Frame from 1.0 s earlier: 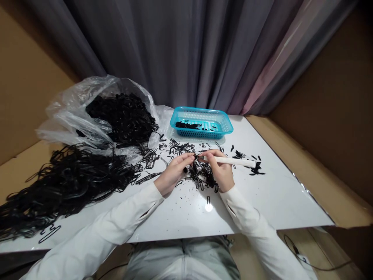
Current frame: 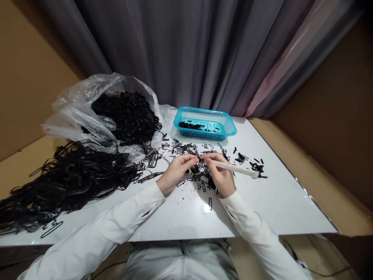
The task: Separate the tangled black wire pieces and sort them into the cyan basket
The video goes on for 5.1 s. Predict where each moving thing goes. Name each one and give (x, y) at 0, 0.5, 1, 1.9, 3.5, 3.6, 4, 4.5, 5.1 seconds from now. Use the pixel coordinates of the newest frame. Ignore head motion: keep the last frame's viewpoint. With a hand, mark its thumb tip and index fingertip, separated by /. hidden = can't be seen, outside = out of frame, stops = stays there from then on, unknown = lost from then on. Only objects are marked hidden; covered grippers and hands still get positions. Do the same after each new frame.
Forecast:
flat white stick tool: (233, 168) (233, 166) (231, 165) (221, 175) (202, 179) (201, 182) (206, 184) (216, 173) (202, 182)
small tangle of black wire pieces: (200, 167) (200, 168) (198, 165) (201, 166) (194, 171) (192, 170) (188, 167) (190, 164) (195, 172)
left hand: (200, 158)/(200, 161) (203, 160)/(203, 163) (199, 161)/(196, 156) (198, 163)/(197, 165) (194, 160)/(194, 161) (194, 158)/(193, 160) (190, 153)/(188, 155) (191, 151)/(192, 152) (199, 162)/(200, 163)
right hand: (207, 158)/(203, 158) (208, 158)/(203, 159) (207, 158)/(203, 160) (208, 159)/(204, 160) (196, 165)/(196, 169) (196, 168)/(195, 172) (198, 172)/(195, 176) (200, 162)/(200, 167) (193, 168)/(195, 168)

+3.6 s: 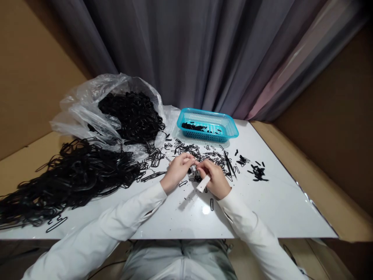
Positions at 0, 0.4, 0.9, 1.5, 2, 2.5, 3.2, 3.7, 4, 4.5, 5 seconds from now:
flat white stick tool: (203, 183) (209, 185) (218, 173) (204, 183) (203, 182) (207, 175) (224, 160) (231, 157) (218, 162) (232, 166) (228, 174)
small tangle of black wire pieces: (195, 170) (191, 167) (193, 164) (198, 172) (199, 172) (201, 176) (202, 174) (210, 173) (209, 172) (208, 170) (204, 172)
left hand: (197, 159)/(195, 161) (193, 153)/(192, 156) (195, 151)/(195, 153) (202, 163)/(203, 164) (200, 163)/(204, 160) (201, 167)/(204, 164) (201, 170)/(200, 170) (204, 168)/(201, 163) (204, 165)/(200, 162) (203, 161)/(201, 161) (201, 160)/(200, 159)
right hand: (199, 168)/(198, 173) (201, 173)/(198, 177) (203, 162)/(202, 167) (196, 169)/(197, 169) (197, 167)/(197, 165) (198, 167)/(197, 163) (201, 164)/(195, 163) (219, 153)/(216, 157) (214, 156)/(214, 156) (222, 153)/(214, 157) (207, 161)/(207, 160)

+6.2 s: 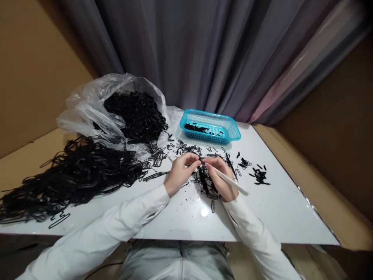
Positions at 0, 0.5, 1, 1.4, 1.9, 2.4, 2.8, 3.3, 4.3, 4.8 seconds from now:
flat white stick tool: (227, 180) (223, 180) (231, 171) (225, 176) (220, 182) (227, 179) (231, 171) (227, 171) (214, 183) (224, 173)
left hand: (200, 162)/(199, 161) (205, 166)/(205, 165) (201, 157)/(201, 159) (190, 164)/(192, 164) (201, 167)/(197, 177) (203, 161)/(199, 164) (201, 162)/(198, 160) (201, 164)/(200, 162) (198, 161)/(197, 160) (201, 163)/(199, 164)
right hand: (208, 165)/(205, 164) (209, 162)/(208, 160) (227, 157)/(209, 160) (209, 162)/(206, 165) (201, 170)/(205, 172) (209, 164)/(211, 169) (219, 159)/(210, 156) (213, 162)/(204, 162) (203, 168)/(199, 167) (211, 163)/(203, 162)

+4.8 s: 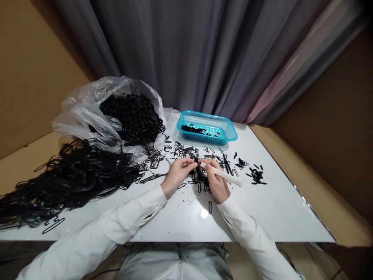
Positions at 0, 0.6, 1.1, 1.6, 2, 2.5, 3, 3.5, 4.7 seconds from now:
flat white stick tool: (221, 173) (219, 177) (221, 176) (229, 171) (226, 172) (224, 174) (225, 174) (221, 183) (227, 175)
right hand: (207, 164)/(200, 162) (205, 166)/(201, 164) (209, 164)/(206, 162) (214, 161)/(205, 161) (211, 162)/(204, 163) (208, 164)/(201, 162) (209, 164)/(202, 163) (206, 169)/(200, 166) (213, 163)/(208, 160)

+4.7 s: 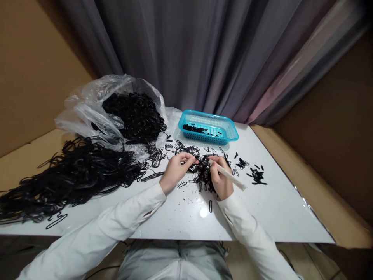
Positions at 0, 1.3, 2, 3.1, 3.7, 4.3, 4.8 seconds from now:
flat white stick tool: (227, 175) (225, 176) (219, 185) (220, 178) (222, 176) (220, 180) (204, 189)
small tangle of black wire pieces: (203, 169) (199, 171) (197, 172) (194, 168) (195, 170) stops
left hand: (196, 158)/(196, 161) (199, 161)/(196, 165) (198, 162)/(200, 162) (192, 152)/(193, 151) (198, 158)/(199, 157) (199, 163)/(198, 160) (196, 166)/(197, 164)
right hand: (213, 163)/(208, 160) (209, 164)/(201, 161) (205, 170)/(199, 165) (206, 167)/(198, 165) (207, 165)/(199, 161) (205, 167)/(199, 162) (199, 170)/(193, 166)

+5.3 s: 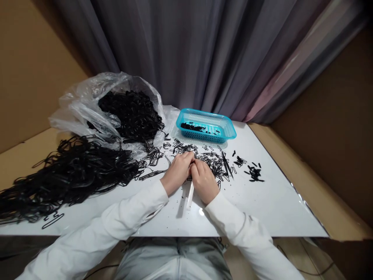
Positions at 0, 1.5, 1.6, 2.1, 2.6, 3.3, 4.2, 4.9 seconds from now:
flat white stick tool: (190, 194) (222, 168) (222, 168) (220, 172) (206, 182) (215, 174) (197, 184) (190, 191)
left hand: (189, 164)/(194, 167) (196, 158)/(196, 157) (197, 158)/(197, 157) (196, 160)/(196, 160) (198, 161)/(196, 164) (199, 163)/(201, 163) (196, 169)/(196, 173) (193, 171)/(194, 175)
right hand: (192, 170)/(188, 168) (205, 159)/(199, 160) (206, 159)/(200, 159) (205, 161)/(198, 159) (196, 166)/(196, 160) (199, 161)/(200, 161) (193, 168)/(195, 164) (188, 173)/(191, 170)

